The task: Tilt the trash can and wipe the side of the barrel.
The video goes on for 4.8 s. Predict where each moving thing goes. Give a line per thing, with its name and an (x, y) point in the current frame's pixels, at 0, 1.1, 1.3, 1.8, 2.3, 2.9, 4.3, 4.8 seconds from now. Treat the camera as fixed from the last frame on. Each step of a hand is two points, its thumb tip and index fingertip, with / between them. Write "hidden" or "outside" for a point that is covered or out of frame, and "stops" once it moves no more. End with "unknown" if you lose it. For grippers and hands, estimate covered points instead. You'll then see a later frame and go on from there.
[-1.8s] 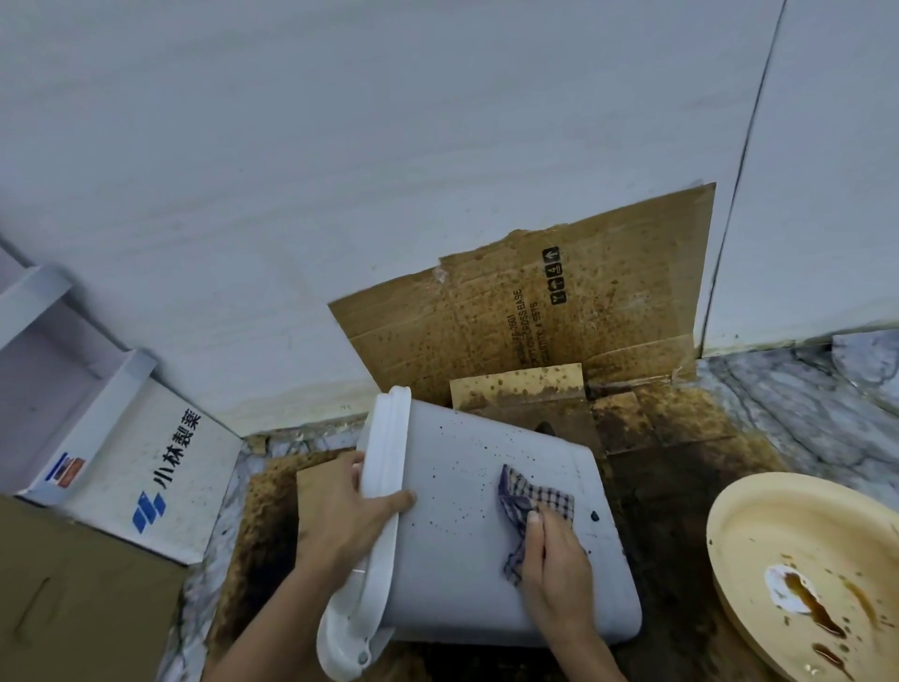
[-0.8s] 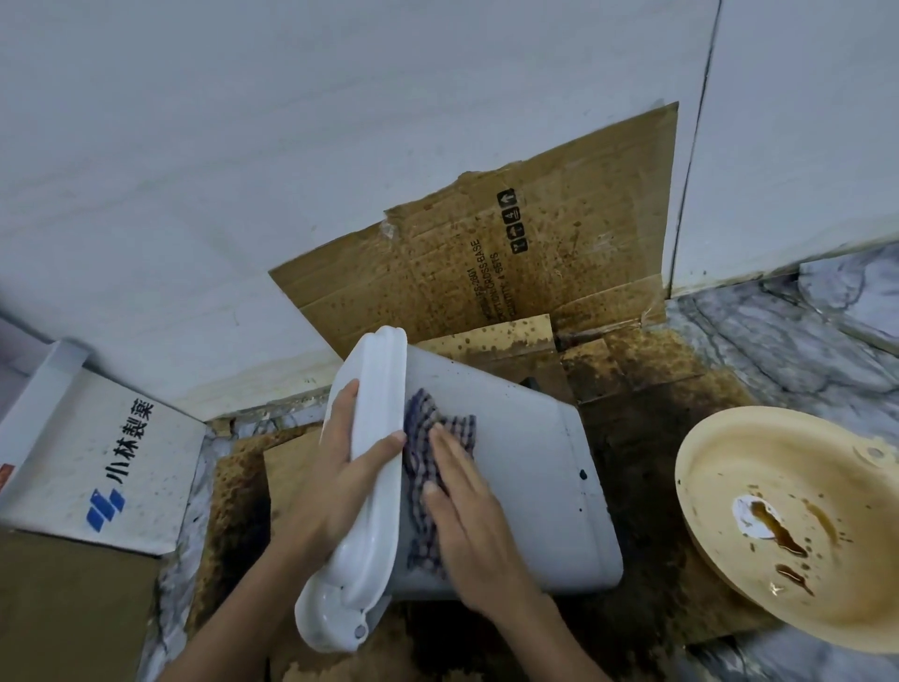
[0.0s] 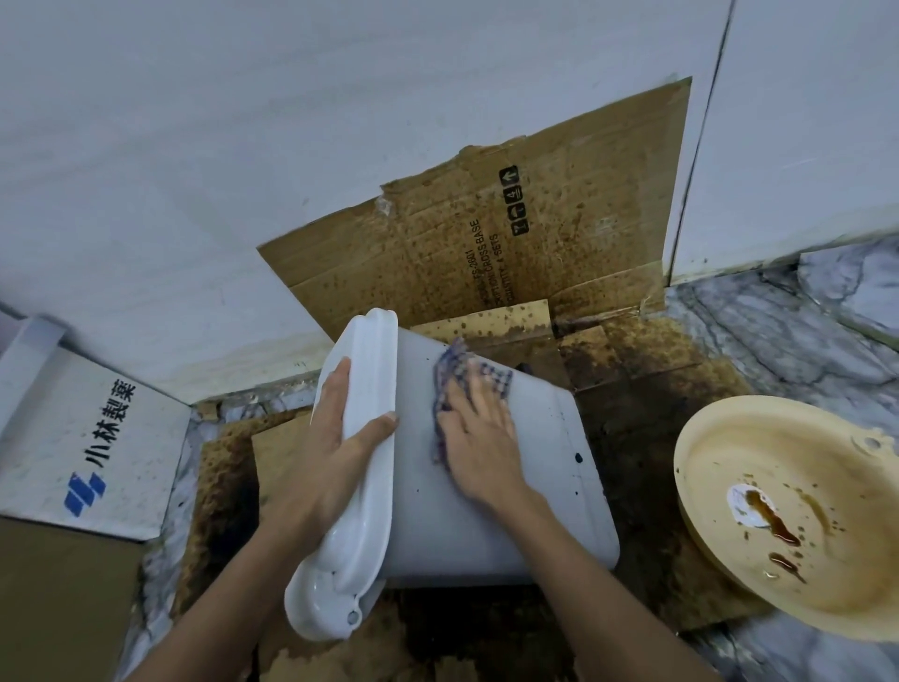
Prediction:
gray pedal trash can with white lid: (447, 471) (448, 470) (455, 464) (464, 467) (459, 476) (466, 466) (452, 471) (439, 469)
checkered cleaning cloth: (466, 387) (517, 381) (473, 411) (449, 388) (434, 378) (556, 443) (443, 409) (449, 375)
right hand: (449, 404)/(448, 363) (505, 395)/(511, 370) (460, 443)/(454, 399) (437, 407)/(427, 369) (426, 401)/(415, 364) (528, 455)/(529, 416) (423, 433)/(415, 385) (436, 397)/(427, 357)

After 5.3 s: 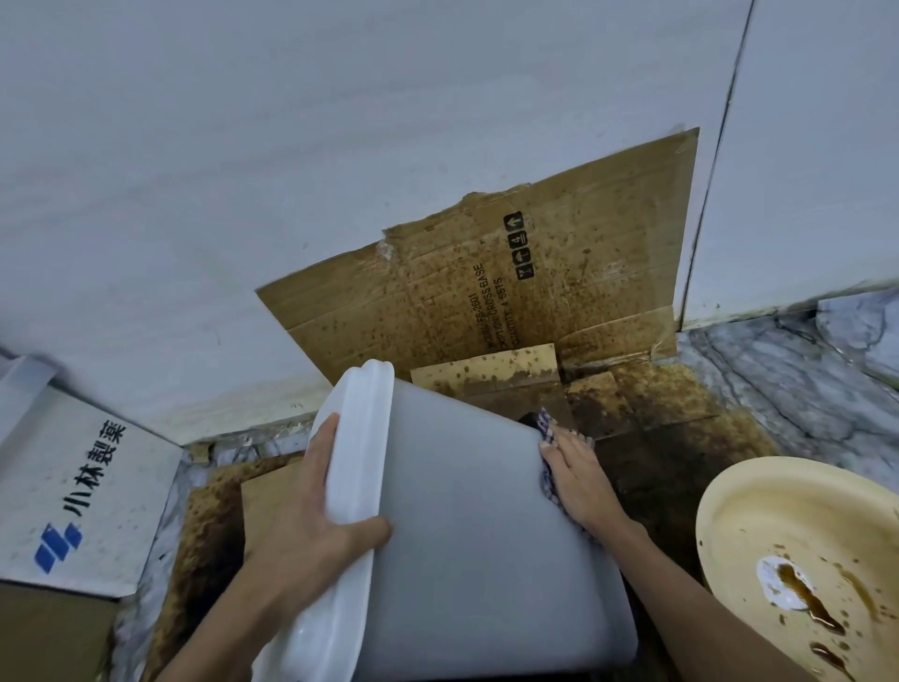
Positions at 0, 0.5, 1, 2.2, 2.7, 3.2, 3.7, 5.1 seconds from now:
gray pedal trash can with white lid: (457, 534) (442, 511) (450, 473) (439, 540) (432, 548) stops
checkered cleaning cloth: (555, 450) (559, 433) (600, 441) (484, 460) (518, 478) (506, 467) (439, 497) (454, 470)
left hand: (392, 529)/(343, 401) (357, 530)/(331, 385) (369, 518)/(319, 414) (356, 458)/(336, 363) (339, 471)/(324, 379) (347, 474)/(331, 383) (359, 458)/(332, 376) (354, 464)/(334, 378)
right hand: (547, 444)/(543, 429) (561, 432)/(565, 408) (594, 440)/(604, 405) (474, 432)/(462, 396) (507, 455)/(497, 410) (485, 449)/(482, 401) (440, 490)/(404, 437) (447, 476)/(423, 422)

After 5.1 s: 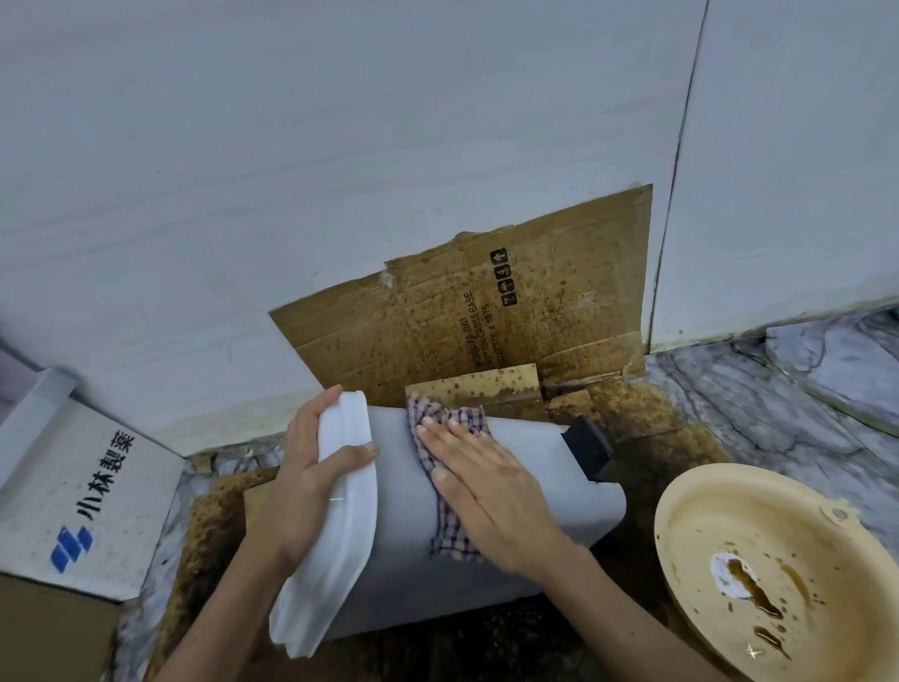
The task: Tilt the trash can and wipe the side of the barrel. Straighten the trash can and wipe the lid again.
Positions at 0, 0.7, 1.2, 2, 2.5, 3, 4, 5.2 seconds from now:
gray pedal trash can with white lid: (428, 518) (452, 517) (442, 527) (465, 530) (482, 465) (488, 473) (464, 490) (464, 490)
checkered cleaning cloth: (447, 464) (445, 429) (447, 440) (498, 496) (555, 509) (577, 517) (453, 502) (477, 457)
left hand: (370, 453)/(351, 387) (411, 447)/(369, 365) (431, 455)/(333, 383) (435, 558)/(313, 464) (482, 515)/(401, 379) (496, 554)/(423, 405) (382, 410)/(381, 408) (409, 434)/(374, 425)
right hand: (441, 468)/(421, 425) (434, 366)/(429, 380) (371, 383)/(364, 406) (457, 396)/(430, 387) (564, 427)/(553, 388) (591, 453)/(577, 441) (477, 566)/(460, 483) (558, 376)/(540, 375)

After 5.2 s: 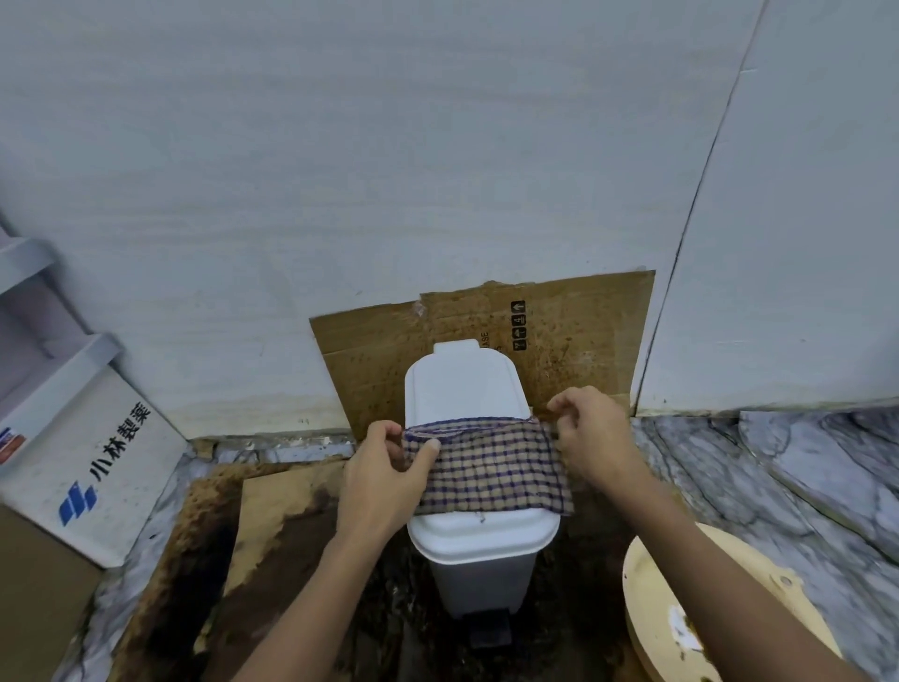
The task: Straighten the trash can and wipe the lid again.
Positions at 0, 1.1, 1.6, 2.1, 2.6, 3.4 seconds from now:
checkered cleaning cloth: (487, 467) (453, 363) (470, 408) (463, 458) (496, 445) (679, 549)
left hand: (435, 437)/(404, 427) (491, 525)/(400, 434) (496, 526)/(432, 432) (489, 536)/(434, 442) (501, 474)/(492, 414) (646, 558)/(634, 507)
right hand: (563, 411)/(548, 408) (448, 370)/(439, 348) (473, 419)/(459, 386) (447, 480)/(431, 441) (522, 456)/(523, 410) (704, 579)/(708, 514)

